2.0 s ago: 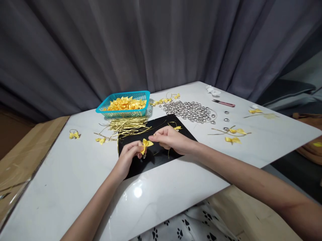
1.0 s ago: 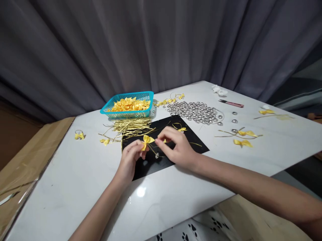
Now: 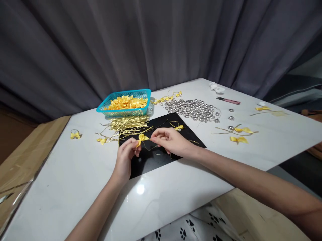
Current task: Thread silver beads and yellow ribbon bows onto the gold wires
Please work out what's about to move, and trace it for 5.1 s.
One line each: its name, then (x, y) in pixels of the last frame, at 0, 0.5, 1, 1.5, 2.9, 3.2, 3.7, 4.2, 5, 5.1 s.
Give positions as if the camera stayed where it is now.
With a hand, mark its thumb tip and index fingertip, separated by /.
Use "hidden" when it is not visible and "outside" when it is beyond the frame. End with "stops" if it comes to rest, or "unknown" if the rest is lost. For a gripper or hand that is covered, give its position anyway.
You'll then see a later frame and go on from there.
yellow ribbon bow with gold wire and silver bead: (142, 139) (146, 141) (144, 140) (147, 143) (147, 149) (145, 149) (142, 142) stops
left hand: (140, 141)/(137, 149) (142, 143)/(139, 152) (140, 140)/(137, 151) (142, 144)/(141, 155) (142, 147)/(142, 158) (142, 146)/(141, 156) (138, 142)/(137, 151) stops
right hand: (150, 140)/(151, 142) (159, 137)/(160, 141) (159, 143)/(160, 145) (152, 142)/(153, 144) (154, 148)/(152, 150) (151, 144)/(154, 149) (155, 136)/(164, 140) (158, 126)/(162, 136) (166, 133)/(167, 138) (166, 130)/(168, 134)

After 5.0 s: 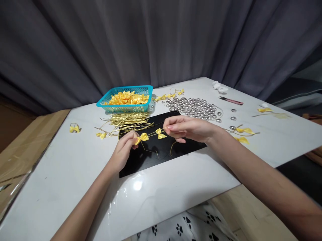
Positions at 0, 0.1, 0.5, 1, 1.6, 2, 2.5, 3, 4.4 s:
yellow ribbon bow with gold wire and silver bead: (142, 138) (142, 138) (143, 139) (144, 139) (143, 138) (138, 135) (143, 137) (152, 149) (154, 146)
left hand: (138, 137)/(134, 146) (138, 137)/(135, 146) (138, 137)/(135, 146) (138, 138)/(135, 147) (138, 137)/(135, 146) (133, 135)/(132, 143) (134, 138)/(136, 137) (139, 146)/(146, 144) (144, 150)/(151, 149)
right hand: (168, 130)/(169, 135) (168, 126)/(170, 131) (160, 130)/(169, 138) (168, 125)/(169, 131) (163, 125)/(164, 131) (162, 138)/(165, 144) (160, 137)/(163, 143) (145, 144)/(144, 146) (152, 136)/(151, 141)

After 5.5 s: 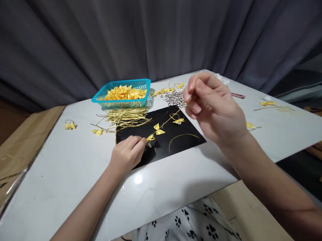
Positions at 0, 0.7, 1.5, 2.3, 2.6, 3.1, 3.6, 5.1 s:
yellow ribbon bow with gold wire and silver bead: (150, 139) (147, 140) (144, 138) (149, 149) (148, 141) (142, 141) (146, 138) (140, 136)
left hand: (143, 142)/(145, 143) (142, 142)/(143, 143) (145, 138)/(138, 142) (150, 147)/(149, 147) (147, 139)/(144, 141) (146, 137)/(144, 140) (146, 137)/(144, 140) (141, 134)/(137, 137)
right hand: (194, 79)/(192, 92) (214, 85)/(247, 100) (142, 138)/(149, 146) (159, 95)/(163, 97) (145, 133)/(152, 117) (149, 141)/(146, 139) (151, 149)/(143, 144) (155, 128)/(155, 122)

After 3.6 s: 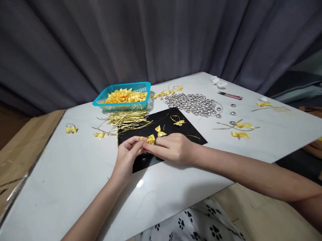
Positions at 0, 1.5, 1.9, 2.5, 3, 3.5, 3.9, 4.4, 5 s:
yellow ribbon bow with gold wire and silver bead: (149, 140) (143, 139) (143, 136) (146, 137) (146, 138) (146, 138) (147, 139) (147, 144) (142, 140)
left hand: (149, 139)/(147, 142) (143, 137)/(140, 139) (143, 137)/(141, 137) (147, 138)/(143, 137) (148, 139)/(147, 135) (147, 139)/(145, 136) (151, 142)/(149, 138) (147, 139)/(149, 142) (144, 135)/(143, 138)
right hand: (155, 151)/(146, 146) (157, 130)/(157, 124) (142, 139)/(147, 138) (152, 137)/(155, 138) (152, 140)/(150, 137) (154, 135)/(152, 132) (154, 139)/(149, 140) (151, 143)/(150, 142) (150, 144)/(154, 144)

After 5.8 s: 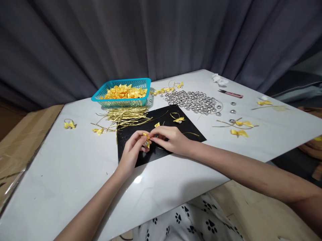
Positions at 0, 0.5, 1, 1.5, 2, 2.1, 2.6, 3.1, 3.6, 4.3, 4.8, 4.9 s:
left hand: (149, 135)/(149, 136) (150, 135)/(149, 136) (150, 135)/(148, 138) (148, 133)/(146, 134) (150, 135)/(147, 137) (150, 135)/(148, 137) (149, 132)/(145, 134) (151, 135)/(146, 135) (150, 135)/(147, 135) (150, 138)/(145, 138) (147, 142)/(148, 139) (147, 142)/(148, 139)
right hand: (152, 139)/(150, 138) (153, 138)/(149, 134) (150, 137)/(150, 136) (149, 137)/(150, 136) (147, 139)/(148, 137) (147, 138)/(148, 137) (151, 135)/(153, 133) (149, 136)/(149, 136) (152, 136)/(154, 137) (151, 136)/(157, 133) stops

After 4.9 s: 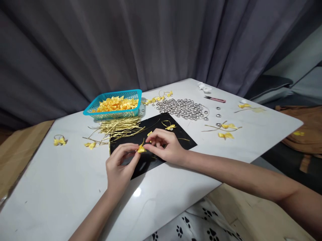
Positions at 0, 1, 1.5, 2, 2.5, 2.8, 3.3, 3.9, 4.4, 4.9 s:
left hand: (139, 152)/(139, 150) (140, 155)/(142, 157) (141, 156)/(143, 159) (139, 154)/(141, 156) (141, 155)/(142, 157) (140, 155)/(142, 156) (140, 155)/(143, 158) (141, 153)/(141, 155) (145, 150)/(141, 150) (145, 152)/(142, 151)
right hand: (144, 147)/(147, 144) (146, 149)/(147, 148) (149, 151)/(150, 152) (145, 150)/(144, 150) (145, 150)/(147, 150) (144, 150)/(145, 151) (143, 150)/(145, 151) (143, 145)/(146, 147) stops

